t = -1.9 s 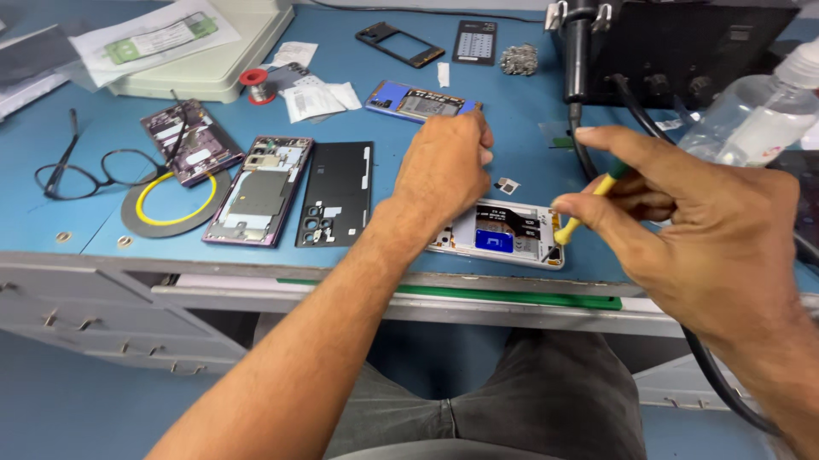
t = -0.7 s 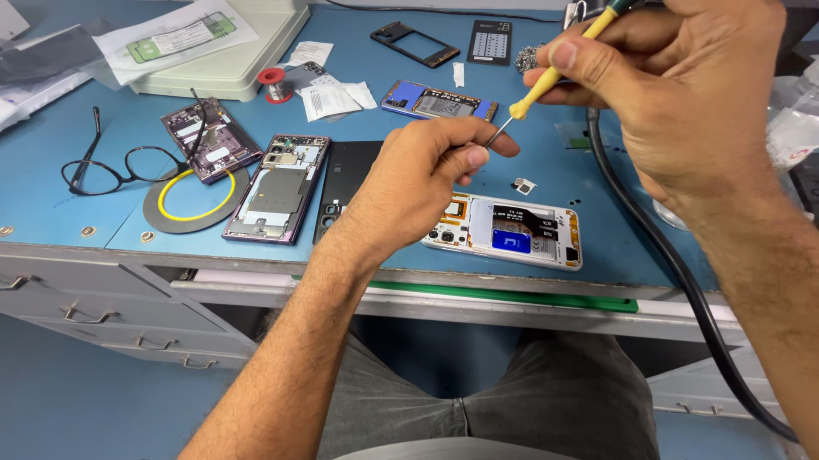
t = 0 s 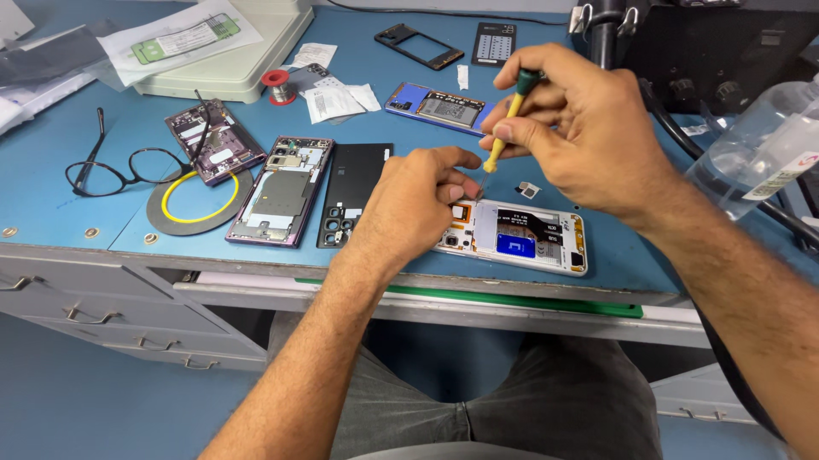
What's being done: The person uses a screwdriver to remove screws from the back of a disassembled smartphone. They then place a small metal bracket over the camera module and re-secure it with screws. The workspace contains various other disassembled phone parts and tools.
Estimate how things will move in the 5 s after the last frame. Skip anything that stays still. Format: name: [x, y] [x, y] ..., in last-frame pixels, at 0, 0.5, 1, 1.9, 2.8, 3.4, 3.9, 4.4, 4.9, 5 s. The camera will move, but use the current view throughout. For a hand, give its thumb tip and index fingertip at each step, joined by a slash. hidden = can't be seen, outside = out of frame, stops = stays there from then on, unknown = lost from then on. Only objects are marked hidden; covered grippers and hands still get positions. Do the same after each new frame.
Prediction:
yellow screwdriver with green cap: [508, 124] [501, 134] [496, 137] [527, 94] [544, 75] [536, 91] [503, 140] [497, 152] stops
left hand: [459, 189]/[477, 162] [455, 187]/[469, 165] [453, 149]/[457, 130] [467, 139]/[479, 135] [478, 155]/[502, 150] [481, 167]/[497, 165] [454, 199]/[477, 181] [456, 201]/[466, 184] [447, 161]/[459, 138] [463, 163]/[465, 141]
right hand: [506, 116]/[500, 85] [494, 132]/[492, 97] [500, 118]/[483, 74] [520, 84]/[514, 12] [554, 61]/[550, 16] [531, 75]/[530, 29] [498, 137]/[488, 96] [473, 160]/[483, 113] [478, 146]/[476, 80] [494, 149]/[478, 85]

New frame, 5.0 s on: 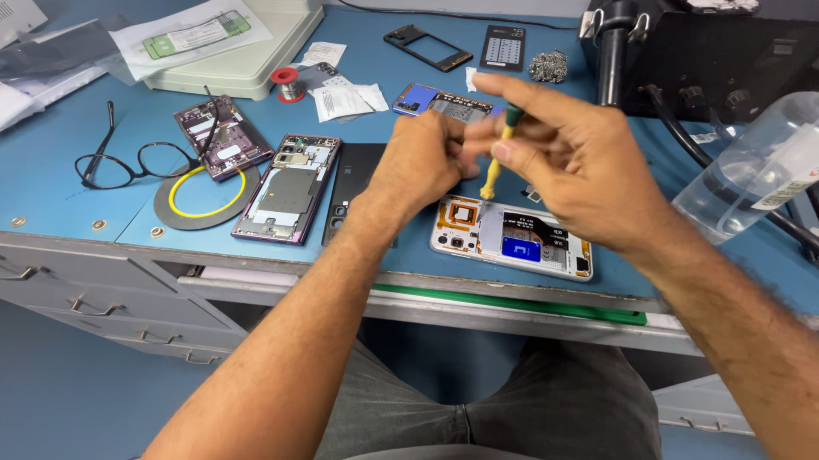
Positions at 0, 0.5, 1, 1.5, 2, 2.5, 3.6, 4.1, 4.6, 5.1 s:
yellow screwdriver with green cap: [500, 153] [511, 152] [568, 87] [550, 90] [512, 147] [507, 158] [497, 187] [485, 188] [537, 62] [524, 69]
left hand: [468, 167]/[470, 145] [473, 167]/[477, 160] [492, 158]/[505, 160] [493, 159]/[506, 165] [463, 207]/[486, 181] [456, 216]/[482, 192] [420, 168]/[437, 146] [437, 162]/[438, 154] [457, 158]/[470, 148] [460, 158]/[476, 153]
right hand: [500, 154]/[485, 90] [512, 144]/[493, 92] [569, 74]/[577, 14] [558, 82]/[560, 15] [516, 143]/[504, 101] [509, 154]/[493, 115] [497, 191]/[478, 130] [486, 196]/[461, 131] [544, 32]/outside [536, 44]/outside

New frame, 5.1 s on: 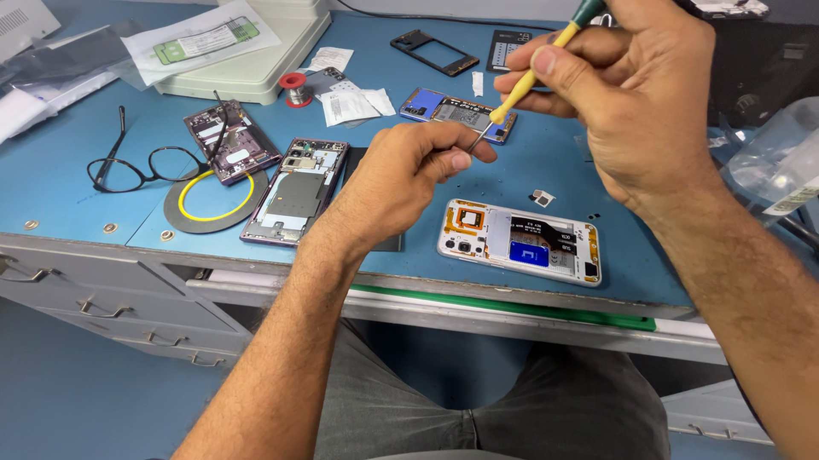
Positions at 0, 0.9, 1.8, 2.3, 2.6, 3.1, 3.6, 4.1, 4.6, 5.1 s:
yellow screwdriver with green cap: [537, 69] [502, 89] [470, 140] [471, 131] [472, 130] [603, 60] [632, 70] [629, 64] [609, 53] [543, 59]
left hand: [472, 158]/[487, 152] [472, 177]/[476, 172] [434, 190]/[460, 174] [467, 205]/[445, 149] [467, 211]/[447, 153] [448, 193]/[441, 158] [495, 163]/[503, 159] [443, 106]/[450, 91] [453, 114]/[464, 91] [487, 142]/[502, 137]
right hand: [550, 44]/outside [503, 79]/[489, 26] [456, 142]/[457, 94] [456, 128]/[450, 79] [455, 119]/[457, 73] [624, 25]/[614, 27] [662, 42]/[652, 25] [648, 25]/[651, 2] [645, 6]/[637, 8] [568, 8]/[562, 12]

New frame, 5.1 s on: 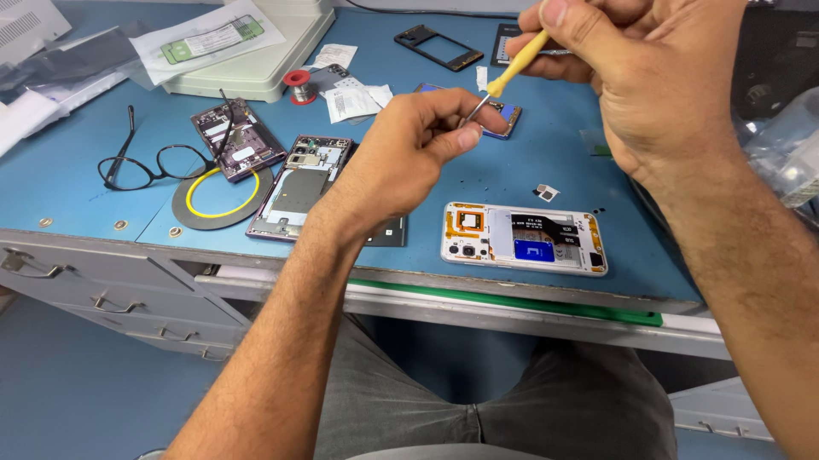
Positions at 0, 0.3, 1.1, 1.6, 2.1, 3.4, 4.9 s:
yellow screwdriver with green cap: [531, 50] [527, 62] [479, 131] [460, 145] [458, 143] [610, 64] [504, 103]
left hand: [479, 136]/[495, 131] [469, 146]/[499, 135] [441, 191]/[458, 180] [434, 193]/[443, 183] [451, 158]/[450, 146] [428, 162]/[427, 151] [450, 179]/[464, 176]
right hand: outside/[549, 1] [544, 14]/[545, 11] [480, 114]/[463, 91] [452, 143]/[448, 100] [439, 142]/[423, 77] [633, 25]/outside [507, 90]/[501, 38]

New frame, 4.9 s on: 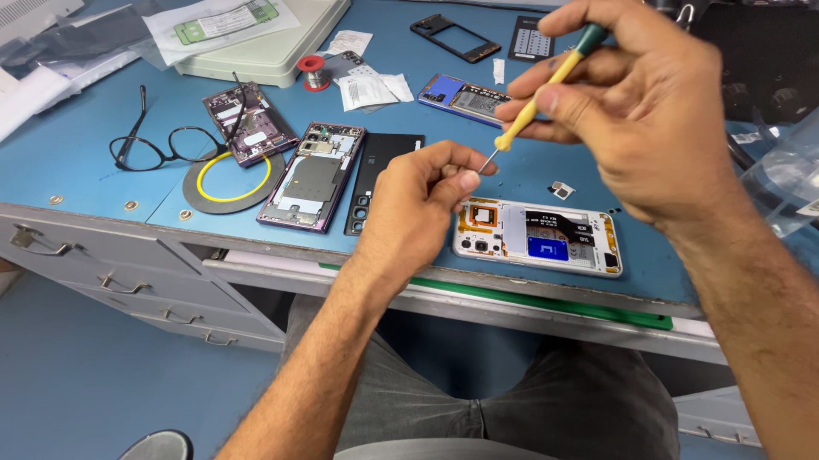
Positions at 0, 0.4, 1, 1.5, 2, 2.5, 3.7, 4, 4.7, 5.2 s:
yellow screwdriver with green cap: [540, 98] [495, 146] [484, 168] [476, 175] [521, 143] [624, 56] [500, 160] [502, 169] [503, 187] [508, 187]
left hand: [475, 175]/[489, 172] [448, 212]/[462, 189] [447, 214]/[447, 191] [444, 167]/[460, 146] [503, 171]/[494, 160] [512, 147]/[525, 134] [459, 223]/[471, 211] [458, 227]/[472, 213] [448, 183]/[465, 163] [493, 177]/[491, 167]
right hand: [544, 85]/[542, 31] [496, 141]/[481, 98] [463, 173]/[461, 116] [463, 172]/[452, 109] [518, 137]/[511, 63] [638, 29]/outside [507, 163]/[487, 112] [509, 172]/[483, 122] [484, 194]/[482, 126] [493, 187]/[488, 117]

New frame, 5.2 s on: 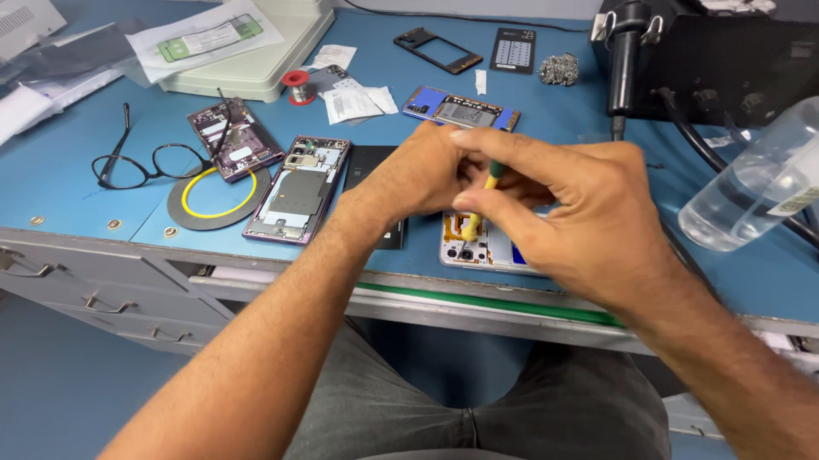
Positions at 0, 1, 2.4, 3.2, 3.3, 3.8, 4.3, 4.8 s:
yellow screwdriver with green cap: [484, 199] [480, 193] [495, 117] [459, 191] [461, 194] [457, 199] [458, 199] [502, 165]
left hand: [474, 187]/[472, 177] [429, 144]/[440, 133] [453, 212]/[463, 158] [425, 251]/[432, 196] [425, 251]/[431, 196] [481, 275]/[428, 145] [468, 276]/[405, 154] [475, 277]/[415, 149]
right hand: [469, 199]/[461, 133] [467, 191]/[451, 134] [499, 96]/[483, 52] [455, 190]/[440, 149] [450, 197]/[444, 150] [449, 201]/[423, 137] [452, 189]/[429, 131] [497, 155]/[495, 121]

